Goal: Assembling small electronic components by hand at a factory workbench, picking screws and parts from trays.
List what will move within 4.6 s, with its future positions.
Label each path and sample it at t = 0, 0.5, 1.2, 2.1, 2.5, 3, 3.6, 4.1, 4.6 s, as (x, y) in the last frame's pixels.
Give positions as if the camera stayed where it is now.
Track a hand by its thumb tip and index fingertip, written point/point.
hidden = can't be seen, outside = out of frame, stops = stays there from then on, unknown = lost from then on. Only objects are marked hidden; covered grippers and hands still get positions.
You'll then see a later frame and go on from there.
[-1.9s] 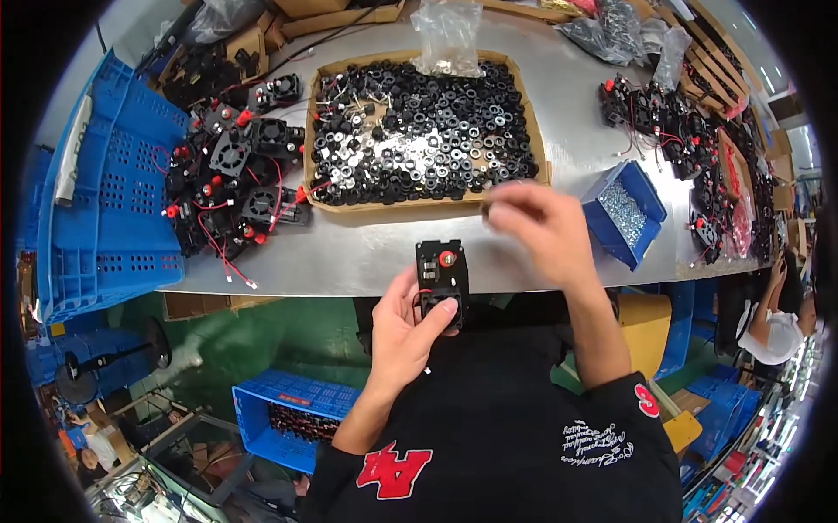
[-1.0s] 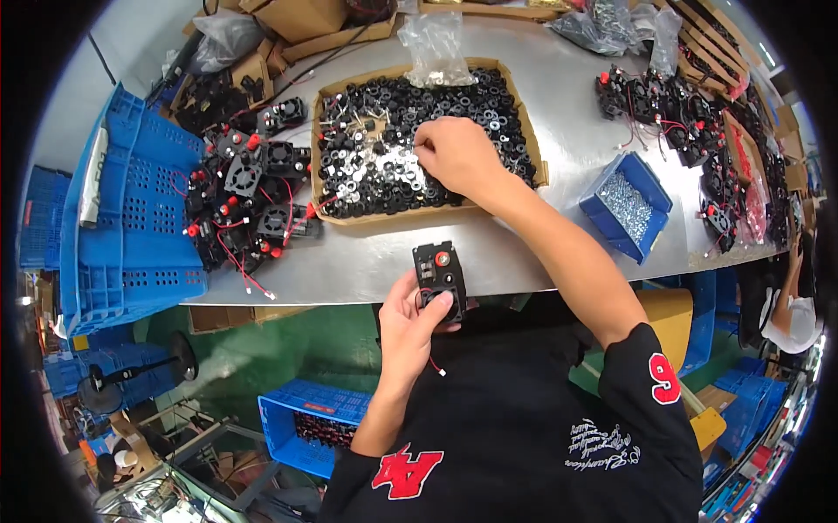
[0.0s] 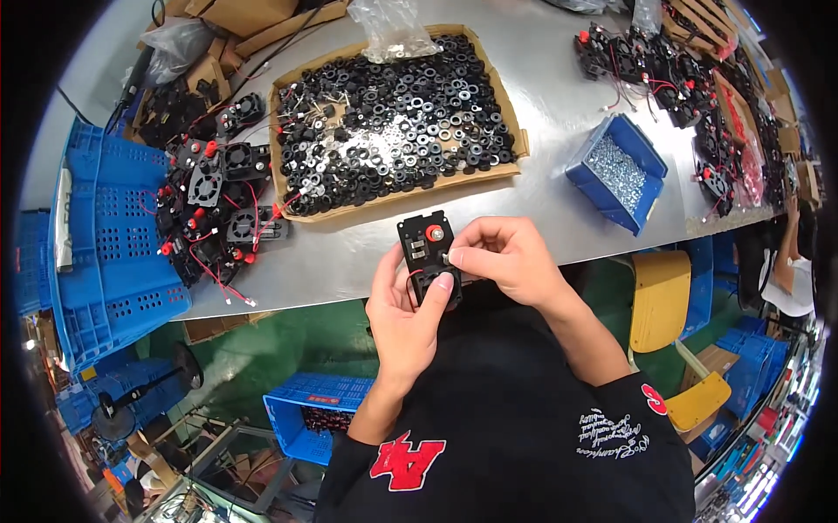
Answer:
black fan panel assembly with red terminal: (429, 255) (432, 255) (452, 265) (451, 262) (452, 263) (462, 260) (470, 260) (473, 254) (473, 251)
small metal washer: (446, 258) (443, 255) (464, 265) (464, 261) (463, 261) hidden hidden hidden hidden
small silver nut: hidden hidden hidden hidden (629, 152) (477, 261) (490, 255) (487, 248) (484, 247)
left hand: (450, 276)/(415, 237) (447, 276)/(413, 238) (467, 284)/(437, 245) (466, 281)/(438, 243) (465, 282)/(439, 243) (476, 281)/(444, 239) (485, 277)/(449, 234) (486, 264)/(450, 227) (486, 266)/(452, 229)
right hand: (456, 254)/(455, 251) (488, 246)/(490, 243) (619, 167)/(621, 163) (612, 166)/(616, 161) (634, 150)/(633, 147) (501, 272)/(494, 261) (501, 258)/(499, 245) (501, 255)/(499, 240) (501, 246)/(500, 242)

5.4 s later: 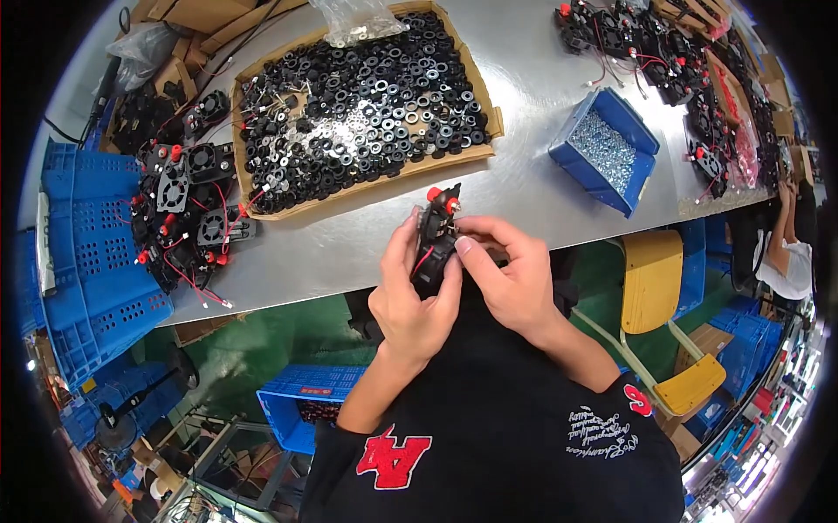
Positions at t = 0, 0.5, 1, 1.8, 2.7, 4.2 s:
black fan panel assembly with red terminal: (436, 239) (434, 239) (434, 239) (430, 242) (394, 245) (698, 117)
left hand: (454, 251)/(407, 216) (451, 251)/(410, 215) (448, 246)/(409, 218) (449, 244)/(406, 218) (364, 268)/(406, 216) (419, 277)/(417, 274)
right hand: (467, 242)/(460, 223) (462, 243)/(462, 225) (465, 243)/(464, 227) (475, 248)/(463, 229) (488, 227)/(479, 215) (688, 119)/(716, 113)

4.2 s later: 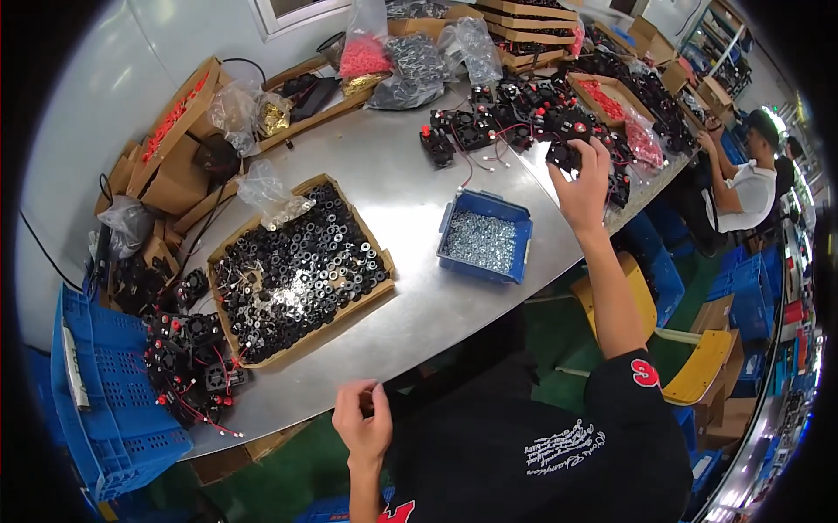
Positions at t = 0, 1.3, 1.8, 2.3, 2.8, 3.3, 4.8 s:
black fan panel assembly with red terminal: hidden (331, 414) (356, 423) (374, 413) (364, 432) stops
left hand: (376, 387)/(374, 385) (295, 406)/(330, 389) (332, 403)/(362, 392) (358, 396)/(377, 388) (339, 406)/(366, 406) (334, 394)/(345, 377) (337, 395)/(362, 390)
right hand: (558, 163)/(577, 140) (265, 261)/(271, 254) (283, 255)/(284, 250) (290, 257)/(291, 251) (283, 267)/(281, 264) (290, 315)/(289, 309) (340, 254)/(333, 243)

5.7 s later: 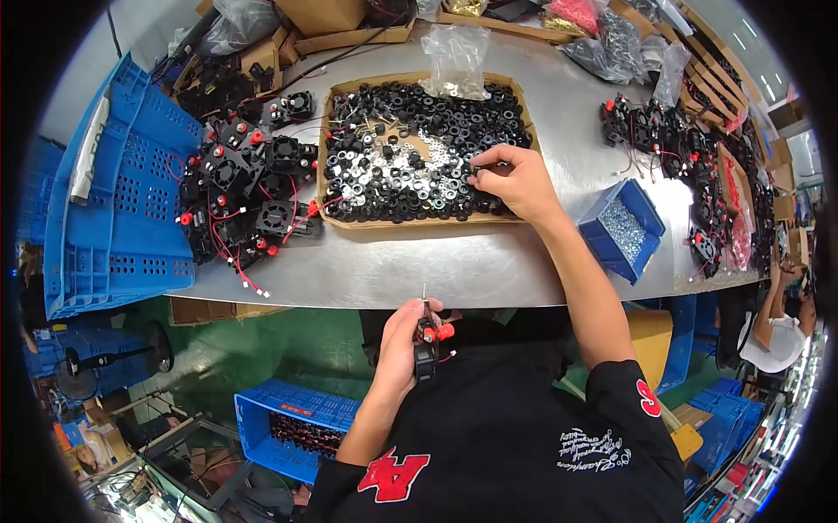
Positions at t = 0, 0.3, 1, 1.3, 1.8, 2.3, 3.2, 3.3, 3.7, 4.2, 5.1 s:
black fan panel assembly with red terminal: (427, 345) (426, 345) (429, 346) (429, 346) (429, 348) (428, 347) (431, 348) (430, 350) (451, 296) (446, 279) (433, 249)
left hand: (418, 298)/(440, 303) (417, 300)/(438, 304) (421, 301)/(442, 304) (421, 300)/(442, 303) (422, 302)/(442, 305) (422, 303)/(443, 306) (426, 303)/(447, 308) (425, 304)/(445, 309) (435, 268)/(430, 252) (438, 244)/(424, 224) (438, 204)/(434, 198)
right hand: (480, 174)/(476, 165) (478, 176)/(474, 165) (482, 177)/(475, 167) (474, 172)/(471, 160) (474, 155)/(467, 146) (491, 131)/(481, 123) (492, 151)/(477, 139) (488, 152)/(476, 138) (495, 158)/(492, 149) (477, 210)/(474, 192) (450, 206)/(421, 156)

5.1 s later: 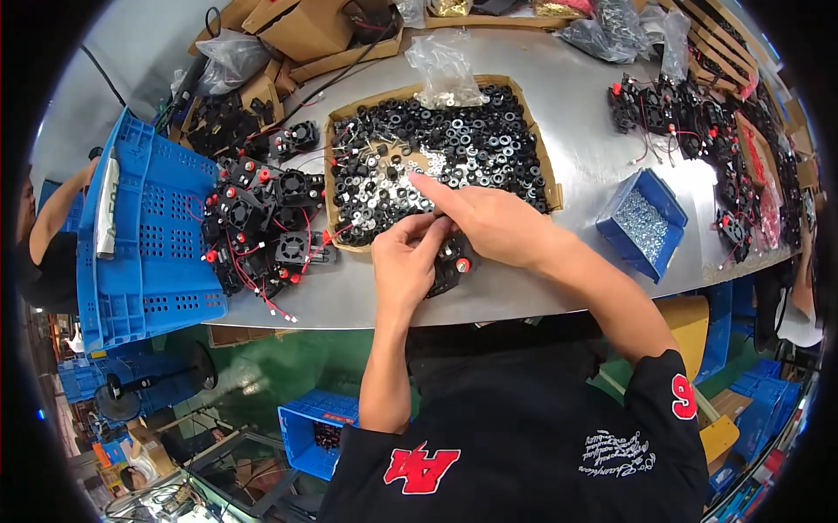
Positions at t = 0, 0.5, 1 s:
black fan panel assembly with red terminal: (448, 265) (435, 265) (371, 333)
left hand: (447, 221)/(444, 214) (418, 213)/(417, 203) (351, 277)/(375, 270)
right hand: (459, 223)/(422, 177) (477, 186)/(457, 163) (503, 216)/(494, 204)

